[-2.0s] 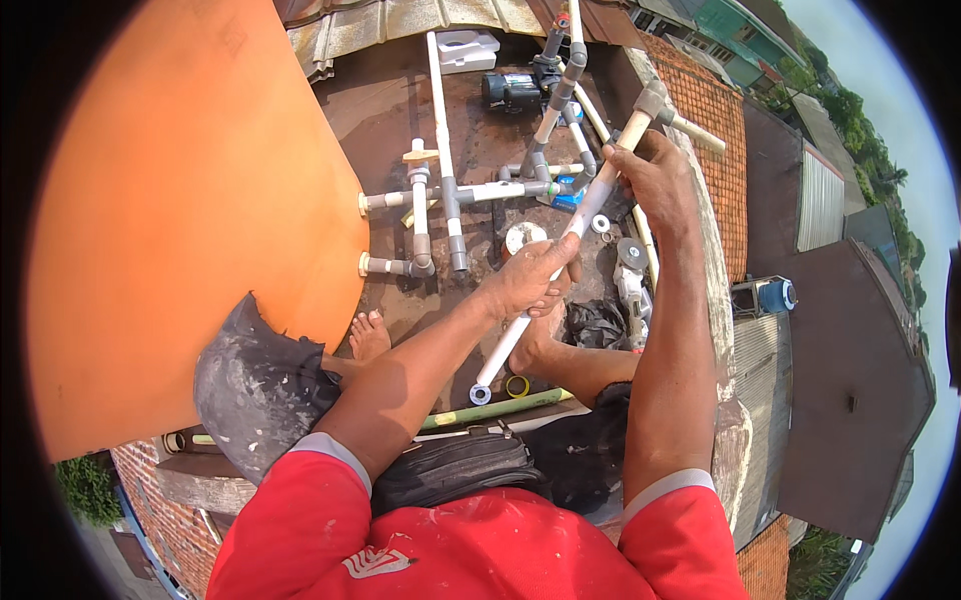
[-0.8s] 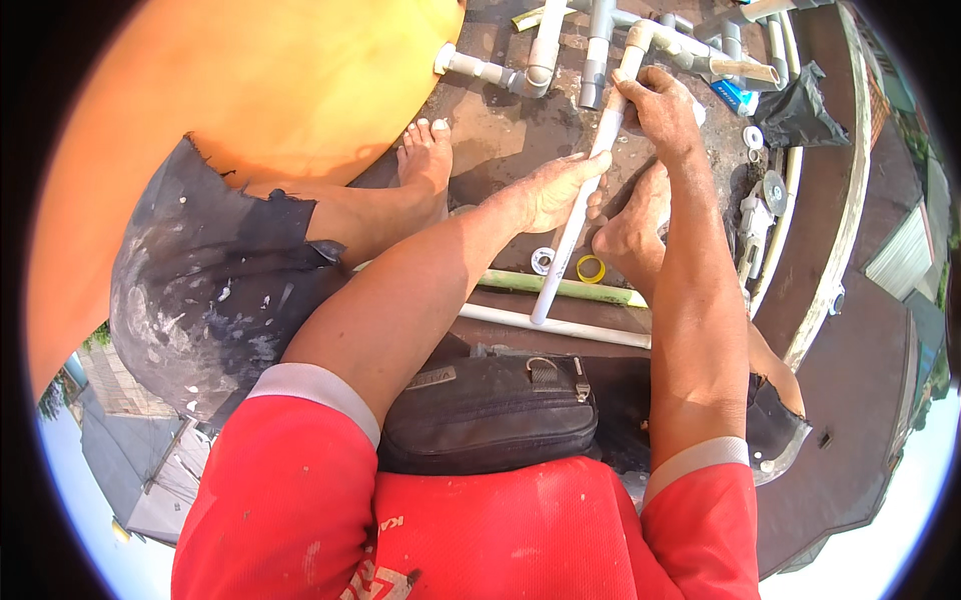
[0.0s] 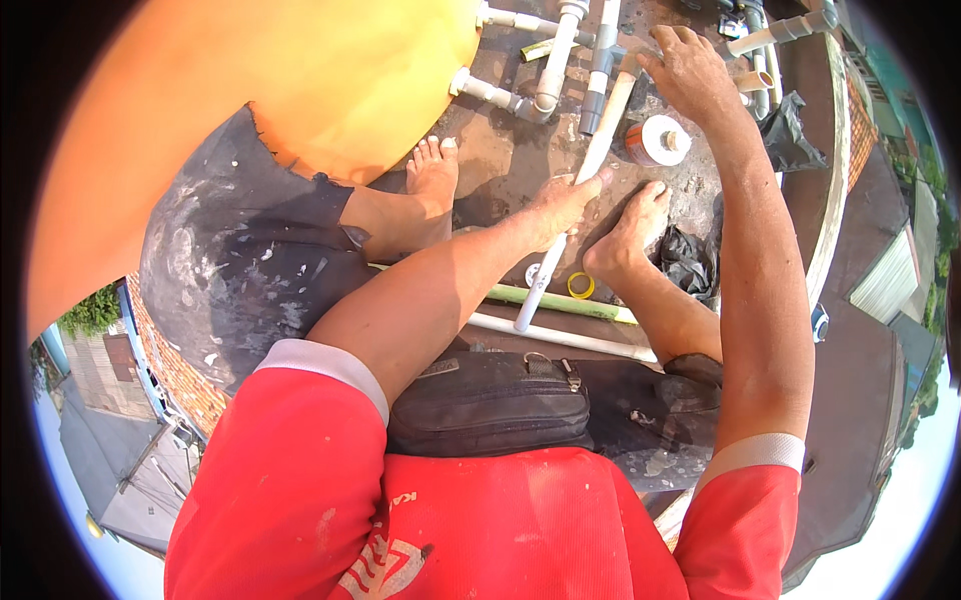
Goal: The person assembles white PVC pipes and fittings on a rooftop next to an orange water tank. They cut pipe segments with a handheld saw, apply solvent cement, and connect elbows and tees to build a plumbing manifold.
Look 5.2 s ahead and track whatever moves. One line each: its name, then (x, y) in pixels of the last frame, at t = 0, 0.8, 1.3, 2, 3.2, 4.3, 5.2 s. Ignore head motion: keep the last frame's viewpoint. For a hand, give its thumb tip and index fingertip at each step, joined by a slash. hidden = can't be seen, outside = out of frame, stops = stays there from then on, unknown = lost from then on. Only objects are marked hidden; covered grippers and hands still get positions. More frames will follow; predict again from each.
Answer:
long white PVC pipe with flared end: (563, 232) (570, 238) (569, 243) (569, 243) (615, 241) (691, 286) (560, 161)
beige pipe assembly with gray elbows: (646, 48) (615, 68) (608, 72) (603, 89) (808, 81) (944, 272) (932, 273)
left hand: (611, 173)/(588, 196) (612, 166)/(592, 201) (614, 169)/(591, 206) (612, 171)/(594, 203) (698, 200)/(678, 218) (780, 299)/(748, 296) (656, 160)/(615, 156)
right hand: (640, 51)/(649, 28) (617, 58)/(629, 53) (620, 65)/(630, 55) (603, 78)/(625, 41) (765, 62)/(778, 62) (940, 222)/(925, 203) (940, 245)/(917, 251)

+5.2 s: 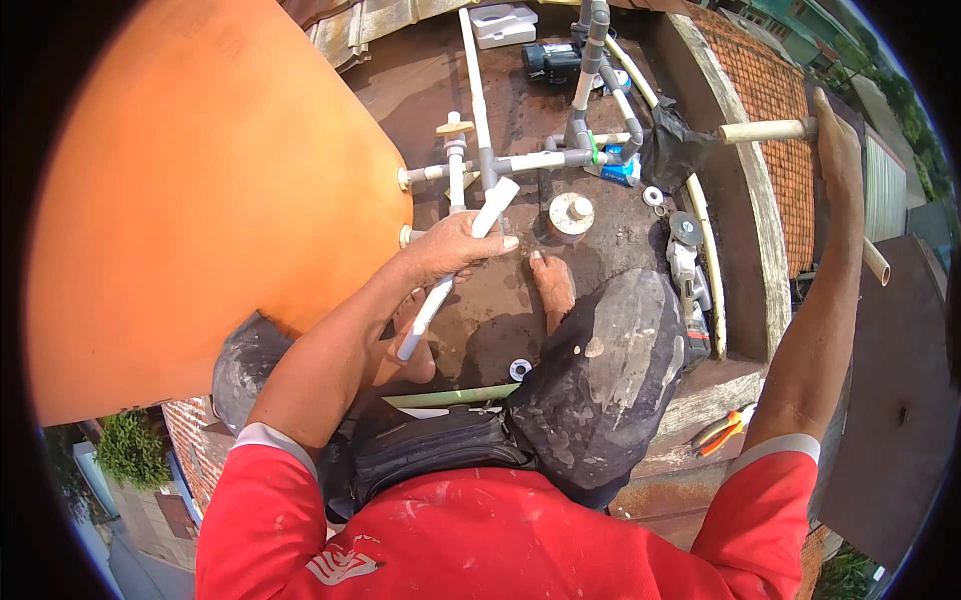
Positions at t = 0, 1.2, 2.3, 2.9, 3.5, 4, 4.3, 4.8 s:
long white PVC pipe with flared end: (455, 270) (507, 303) (518, 304) (543, 251) (542, 250) (525, 258) (512, 281) (560, 246)
beige pipe assembly with gray elbows: (818, 130) (624, 214) (627, 198) stops
solvent cement can: (569, 217) (569, 217) (569, 217) (569, 217) (569, 217) (569, 217) (569, 217) (592, 226)
white cement cap with applicator: (580, 208) (580, 208) (578, 214) (639, 207) (634, 198) (620, 201) (599, 204) (614, 235)
left hand: (518, 238)/(493, 250) (553, 306)/(530, 313) (551, 268)/(535, 260) (562, 249)/(555, 237) (565, 247)/(563, 234) (552, 248)/(548, 234) (541, 254)/(528, 251) (589, 243)/(586, 220)
right hand: (813, 99)/(804, 130) (578, 287)/(574, 287) (582, 224)/(582, 212) (645, 208)/(643, 199) (639, 210)/(636, 186) (624, 203)/(621, 194) (597, 211)/(600, 187) (612, 241)/(619, 224)

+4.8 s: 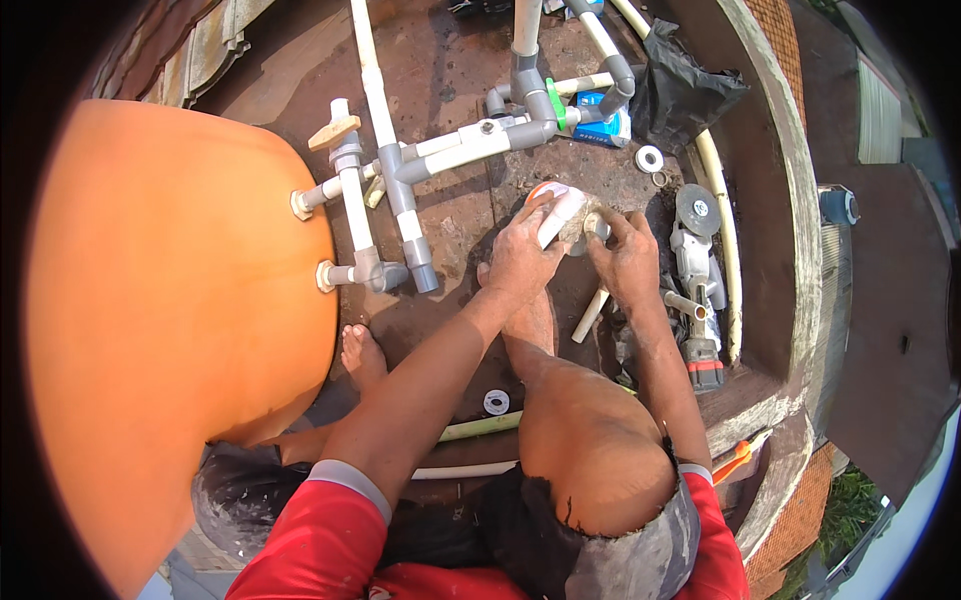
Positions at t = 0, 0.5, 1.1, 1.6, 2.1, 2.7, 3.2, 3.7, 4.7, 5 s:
long white PVC pipe with flared end: (522, 252) (498, 254) (499, 261) (502, 279) (488, 297) (472, 304) (470, 299) (418, 280) (222, 578) (283, 444)
beige pipe assembly with gray elbows: (604, 297) (604, 297) (604, 297) (604, 297) (604, 297) (604, 297) (632, 279) (567, 325) hidden hidden
solvent cement can: (565, 217) (543, 208) stops
white cement cap with applicator: (596, 226) (597, 211) (636, 208) (638, 204) (632, 180) (556, 199) stops
left hand: (562, 243)/(556, 209) (523, 226)/(517, 201) (521, 251)/(523, 198) (555, 278)/(523, 256) (534, 263)/(526, 279) (515, 268)/(504, 275) (509, 259)/(508, 266) (451, 193)/(451, 184) (178, 580)/(176, 571) (252, 443)/(254, 442)
right hand: (594, 236)/(603, 210) (596, 223)/(610, 197) (637, 217)/(639, 192) (639, 216)/(634, 183) (630, 195)/(629, 160) (558, 215)/(568, 188) (629, 287)/(626, 265) (502, 330)/(503, 295) (383, 339)/(402, 332) (401, 352)/(420, 345)

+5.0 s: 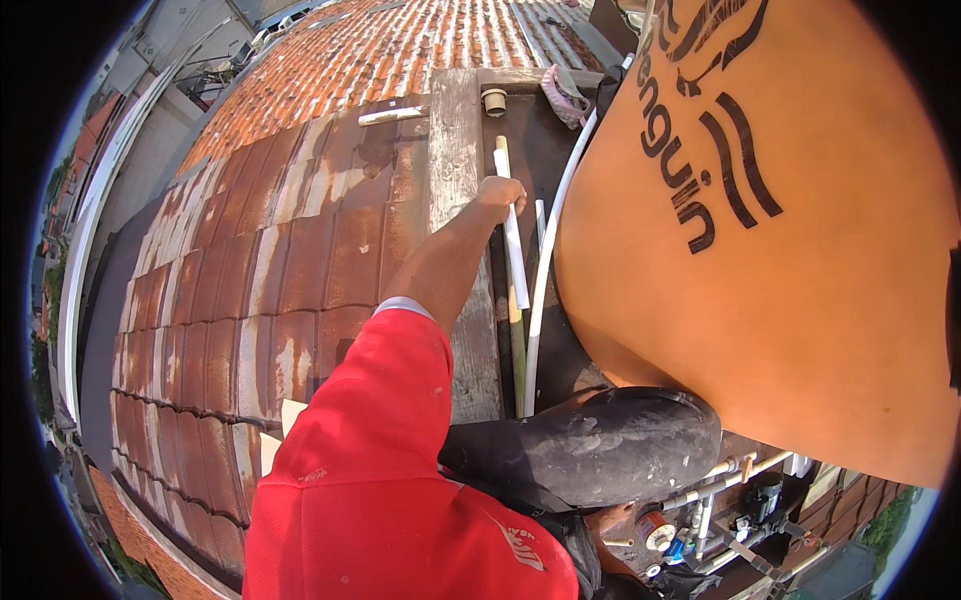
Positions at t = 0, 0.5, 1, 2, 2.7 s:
long white PVC pipe with flared end: (512, 232) (532, 241) (500, 206) (799, 587) (693, 542)
short white PVC pipe: (541, 225) (543, 210) (533, 172) outside (710, 561)
left hand: (525, 189)/(524, 192) (540, 221)/(533, 222) (531, 173)/(523, 177) outside/(800, 596) (710, 556)/(704, 550)
right hand: (622, 464)/(616, 470) (611, 499)/(607, 507) (614, 491)/(609, 498) outside (678, 542)/(667, 538)

